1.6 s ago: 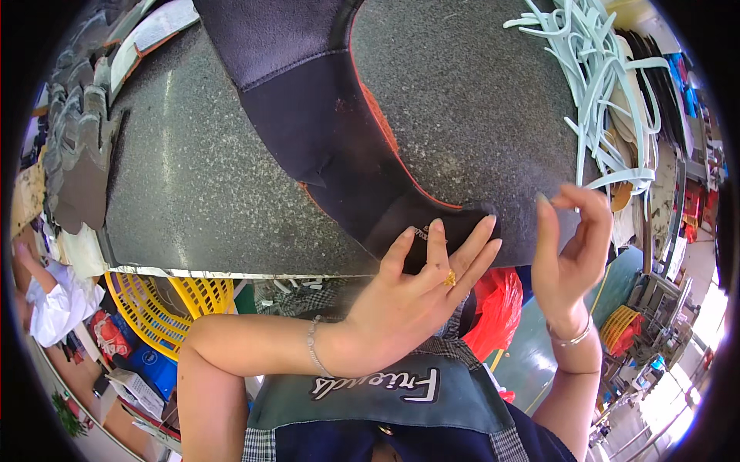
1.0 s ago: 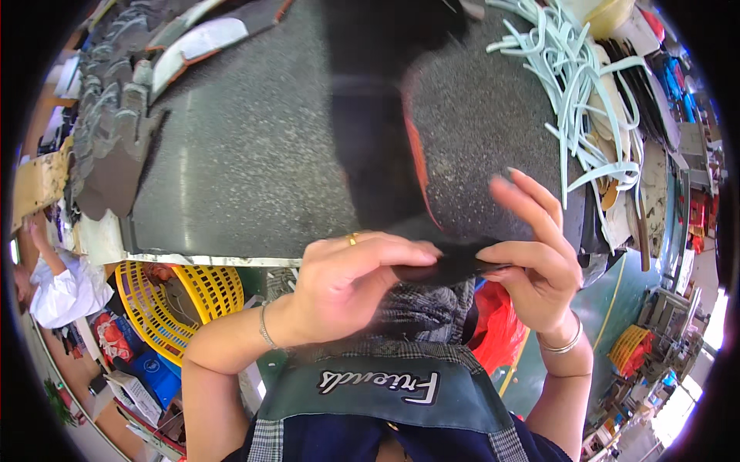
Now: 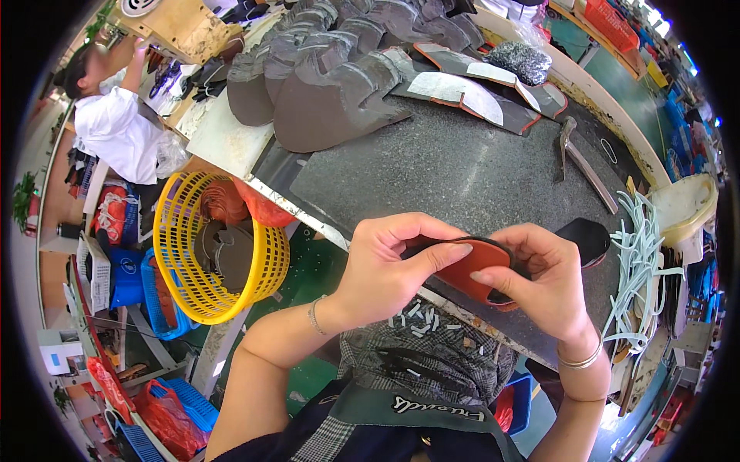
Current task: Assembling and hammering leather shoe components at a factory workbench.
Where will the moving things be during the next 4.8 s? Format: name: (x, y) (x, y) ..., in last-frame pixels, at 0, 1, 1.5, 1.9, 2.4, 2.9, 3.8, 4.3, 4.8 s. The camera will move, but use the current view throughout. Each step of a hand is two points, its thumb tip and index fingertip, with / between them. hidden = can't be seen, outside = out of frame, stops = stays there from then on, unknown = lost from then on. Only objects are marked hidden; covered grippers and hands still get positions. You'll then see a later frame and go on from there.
red-brown leather shoe upper with black lining: (491, 266) (537, 265) (518, 277) (466, 259) (435, 236) (445, 271) (292, 65) stops
red-brown leather shoe upper with white patch and black lining: (491, 74) (491, 74) (491, 74) (491, 74) (491, 74) (491, 74) (489, 50) (494, 46) (706, 142)
left hand: (456, 256)/(466, 238) (490, 289)/(503, 291) (490, 288)/(491, 272) (388, 178)/(389, 171) (426, 255)/(423, 174) (397, 271)/(419, 212) (446, 128)/(456, 96) (448, 127)/(453, 98) (478, 104)/(465, 61)
right hand: (478, 270)/(486, 243) (508, 312)/(517, 303) (514, 293)/(522, 262) (511, 292)/(530, 230) (458, 294)/(492, 209) (533, 247)/(551, 199) (531, 38)/(523, 29) (541, 31)/(534, 23) unknown

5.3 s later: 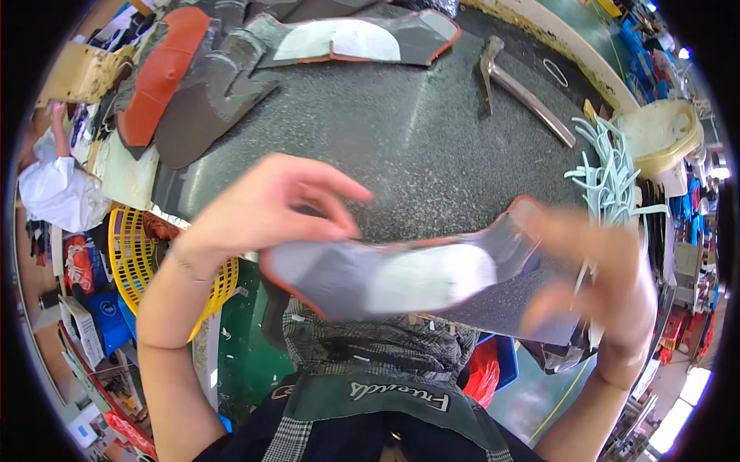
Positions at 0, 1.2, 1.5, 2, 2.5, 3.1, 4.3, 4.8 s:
red-brown leather shoe upper with white patch and black lining: (410, 277) (341, 268) (346, 269) (427, 299) (432, 292) (362, 258) (445, 272) (454, 258)
hammer with steel handle: (523, 95) (555, 243) (558, 247) (597, 239) (562, 269) (560, 241) (549, 246) (531, 249)
left hand: (340, 241)/(365, 200) (432, 316)/(468, 289) (430, 321)/(464, 299) (462, 293)/(467, 270) (462, 261)/(470, 237) (464, 259)/(469, 249) (465, 223)/(467, 212) (432, 240)/(458, 229)
right hand: (524, 308)/(525, 225) (508, 294)/(520, 250) (532, 264)/(537, 253) (529, 257)/(561, 249) (536, 280)/(557, 251) (527, 266)/(529, 251) (541, 260)/(542, 229) (531, 260)/(529, 237)

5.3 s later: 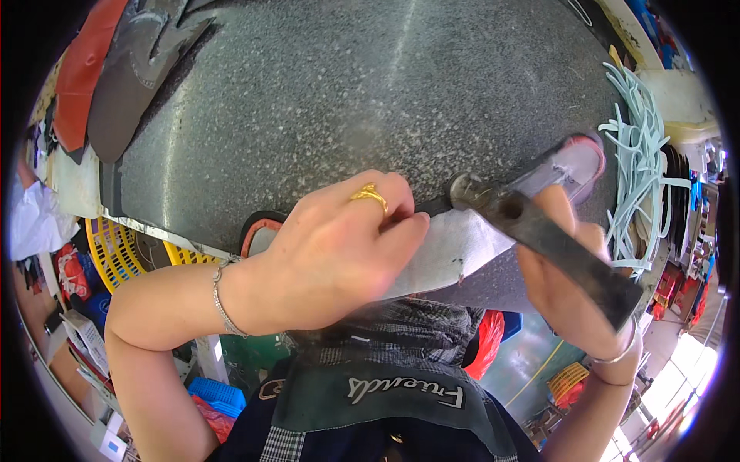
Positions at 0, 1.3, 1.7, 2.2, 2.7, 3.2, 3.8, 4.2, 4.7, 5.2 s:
red-brown leather shoe upper with white patch and black lining: (445, 248) (504, 204) (509, 212) (527, 182) (544, 167) (542, 164) (444, 206) (420, 106) (442, 206) (442, 206)
hammer with steel handle: (538, 231) (508, 244) (570, 210) (508, 252) (494, 226) (465, 225) (544, 0) (585, 46) stops
pale blue foam strip: hidden hidden hidden hidden hidden hidden hidden hidden (633, 228) (514, 252)
left hand: (399, 236)/(417, 222) (361, 241)/(378, 216) (381, 243)/(396, 210) (365, 244)/(382, 222) (363, 294)/(373, 279) (360, 295)/(369, 288) (402, 292)/(439, 237) (278, 39)/outside (445, 354)/(495, 307) (438, 277)/(471, 227)
right hand: (518, 243)/(526, 239) (497, 266)/(495, 255) (519, 246)/(521, 230) (486, 264)/(486, 249) (477, 241)/(468, 244) (452, 249)/(444, 230) (522, 3)/outside (647, 185)/(650, 183) (627, 232)/(634, 237) (534, 293)/(547, 281)

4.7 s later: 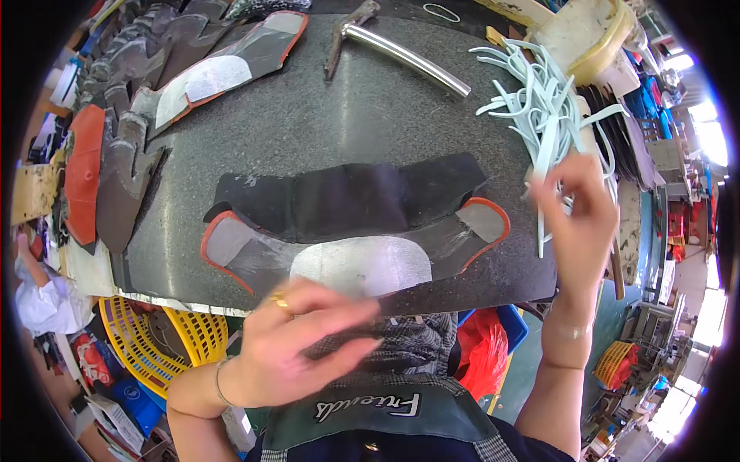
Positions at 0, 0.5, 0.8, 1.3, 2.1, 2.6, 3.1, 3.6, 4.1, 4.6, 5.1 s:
red-brown leather shoe upper with white patch and black lining: (358, 237) (358, 237) (358, 237) (359, 252) (344, 234) (344, 234) (344, 234) (344, 234) (344, 234) (351, 259) (366, 275)
pale blue foam strip: (535, 179) (395, 253) (423, 321) hidden hidden hidden hidden hidden hidden hidden hidden
pale blue foam strip: hidden (551, 213) (551, 213) (572, 222) (355, 243) (377, 244) (369, 243) (302, 249) (308, 246) hidden hidden
left hand: (360, 353)/(372, 300) (312, 285)/(305, 241) (394, 364)/(409, 283) (332, 313)/(343, 268) (299, 261)/(279, 197) (335, 282)/(390, 245) (292, 267)/(299, 247) (261, 245)/(270, 196) (232, 296)/(226, 270) (324, 270)/(334, 210) (321, 303)/(344, 264)
right hand: (529, 187)/(541, 187) (431, 282)/(429, 266) (435, 323)/(433, 296) (596, 227)/(594, 211) (444, 245)/(446, 228) (454, 236)/(457, 223) (359, 304)/(345, 274) (338, 323)/(309, 259) (342, 296)/(304, 237) (415, 246)/(388, 223) (416, 301)/(397, 266)

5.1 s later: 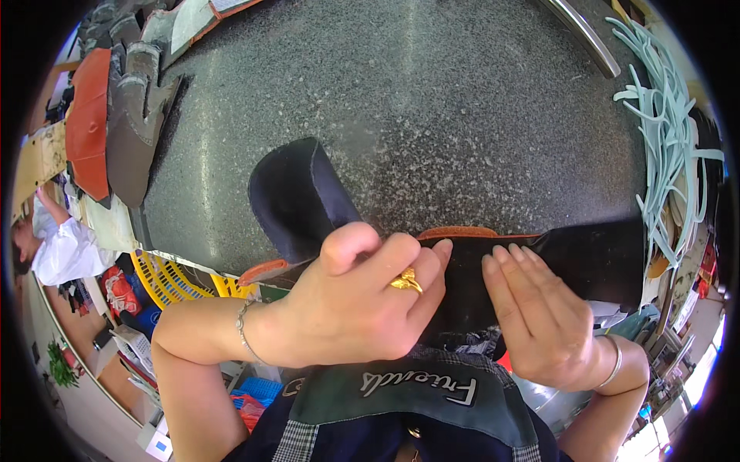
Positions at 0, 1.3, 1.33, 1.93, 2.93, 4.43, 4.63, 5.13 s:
red-brown leather shoe upper with white patch and black lining: (465, 271) (433, 261) (435, 266) (449, 279) (452, 283) (373, 230) (397, 224) (388, 230)
left hand: (400, 295)/(439, 253) (312, 244)/(296, 168) (315, 246)/(302, 159) (286, 271)/(317, 264) (298, 220)/(296, 210) (469, 312)/(478, 268) (482, 273)/(474, 254) (448, 300)/(490, 265)
right hand: (507, 309)/(502, 268) (418, 302)/(408, 285) (410, 312)/(397, 295) (390, 310)/(354, 278) (360, 317)/(328, 279) (569, 303)/(571, 283) (531, 266)/(605, 171) (537, 295)/(532, 278)

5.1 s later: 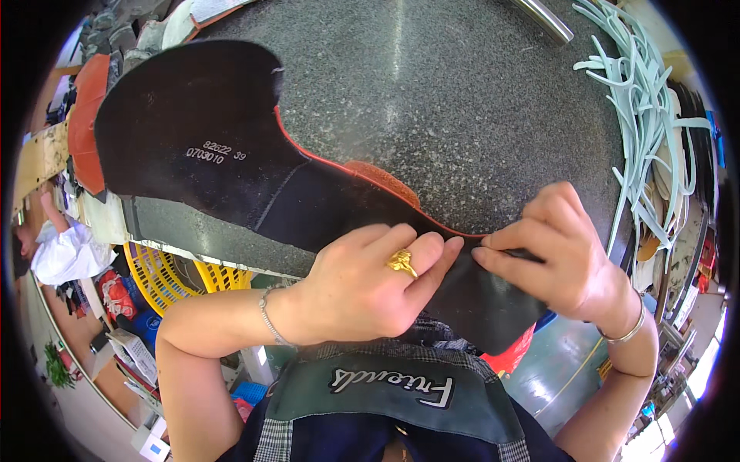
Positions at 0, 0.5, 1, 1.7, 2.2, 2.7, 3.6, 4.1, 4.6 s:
red-brown leather shoe upper with white patch and black lining: (341, 208) (340, 252) (344, 253) (345, 260) (346, 260) (353, 267) (349, 268) (342, 268) (339, 271)
left hand: (409, 280)/(448, 241) (438, 290)/(484, 242) (449, 309)/(487, 245) (430, 311)/(492, 247) (434, 291)/(490, 245) (439, 285)/(493, 248) (446, 284)/(487, 241) (467, 301)/(499, 255) (449, 286)/(480, 251)
right hand: (505, 273)/(494, 253) (536, 246)/(532, 240) (506, 242)/(525, 190) (548, 206)/(554, 183) (522, 249)/(543, 209) (513, 225)/(528, 186) (514, 211)/(532, 197) (524, 242)/(516, 211) (507, 226)/(497, 209)

